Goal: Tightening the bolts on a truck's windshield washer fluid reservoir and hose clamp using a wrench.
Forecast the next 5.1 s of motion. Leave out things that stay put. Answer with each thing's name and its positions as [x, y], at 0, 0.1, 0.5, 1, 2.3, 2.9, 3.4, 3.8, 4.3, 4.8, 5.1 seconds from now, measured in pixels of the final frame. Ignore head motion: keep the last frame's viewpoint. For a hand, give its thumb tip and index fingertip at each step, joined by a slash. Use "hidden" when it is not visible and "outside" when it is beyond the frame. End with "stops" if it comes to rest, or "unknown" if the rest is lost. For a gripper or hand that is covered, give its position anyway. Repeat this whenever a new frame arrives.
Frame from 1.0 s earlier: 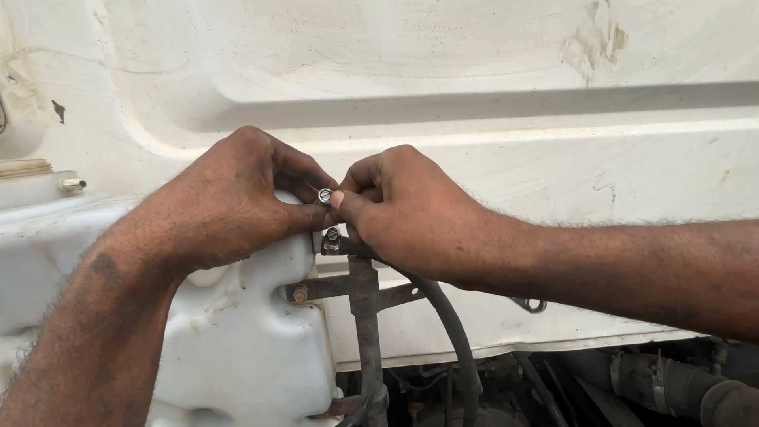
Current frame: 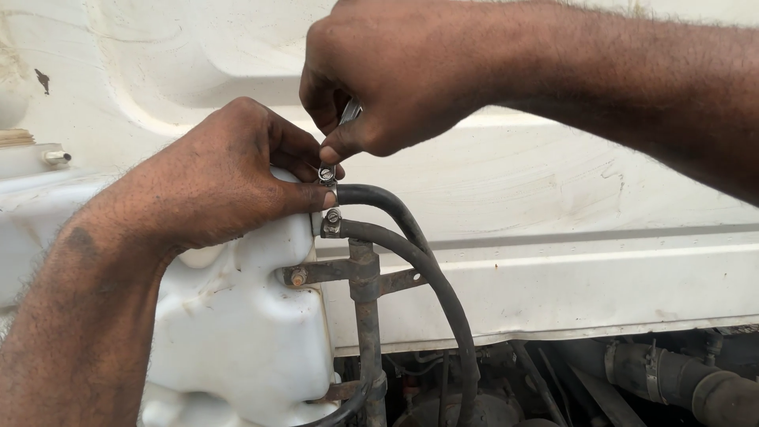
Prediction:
silver double-ended ring wrench: [365, 83] [368, 84] [439, 185] [433, 172] [389, 90] [429, 205] [440, 112] [437, 104] [433, 180] [416, 95] [449, 124]
left hand: [332, 200]/[317, 176] [339, 198]/[321, 174] [332, 197]/[320, 172] [337, 193]/[316, 173] [329, 198]/[320, 167] [332, 190]/[313, 165] [311, 180]/[317, 169] [327, 197]/[318, 164] [336, 199]/[320, 174] stops
right hand: [338, 141]/[338, 122] [341, 145]/[342, 120] [334, 172]/[359, 175] [339, 158]/[345, 164] [348, 145]/[352, 127] [337, 171]/[348, 193] [351, 163]/[354, 155] [337, 156]/[356, 150] [335, 159]/[347, 172] [349, 153]/[344, 139] [342, 166]/[372, 166]

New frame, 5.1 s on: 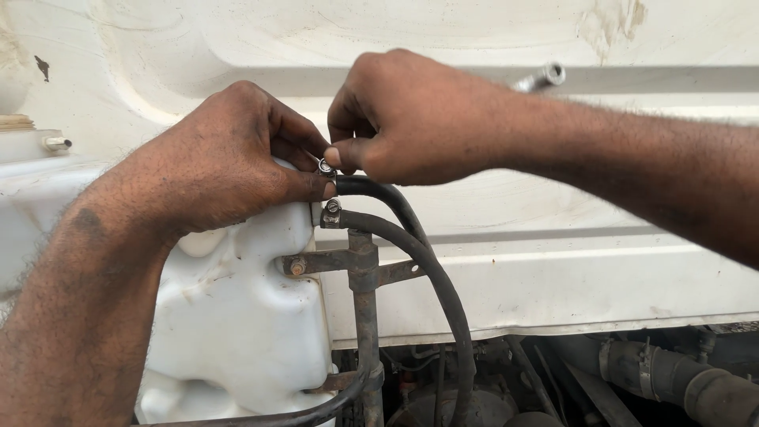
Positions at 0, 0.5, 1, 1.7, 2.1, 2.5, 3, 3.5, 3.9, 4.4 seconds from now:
silver double-ended ring wrench: [440, 120] [439, 183] [423, 99] [421, 218] [433, 149] [431, 160] [421, 230] [444, 186] [452, 165] [436, 113]
left hand: [331, 192]/[320, 164] [327, 185]/[311, 156] [328, 187]/[312, 160] [326, 180]/[312, 154] [329, 187]/[314, 157] [330, 185]/[313, 156] [326, 190]/[311, 161] [313, 173]/[320, 157] [302, 156]/[311, 163] [307, 169]/[312, 166]
right hand: [337, 159]/[366, 161] [343, 158]/[358, 169] [342, 151]/[349, 135] [326, 159]/[340, 186] [340, 153]/[355, 154] [322, 160]/[354, 168] [364, 194]/[371, 229] [403, 157]/[399, 181] [393, 159]/[399, 164] [377, 139]/[382, 121]

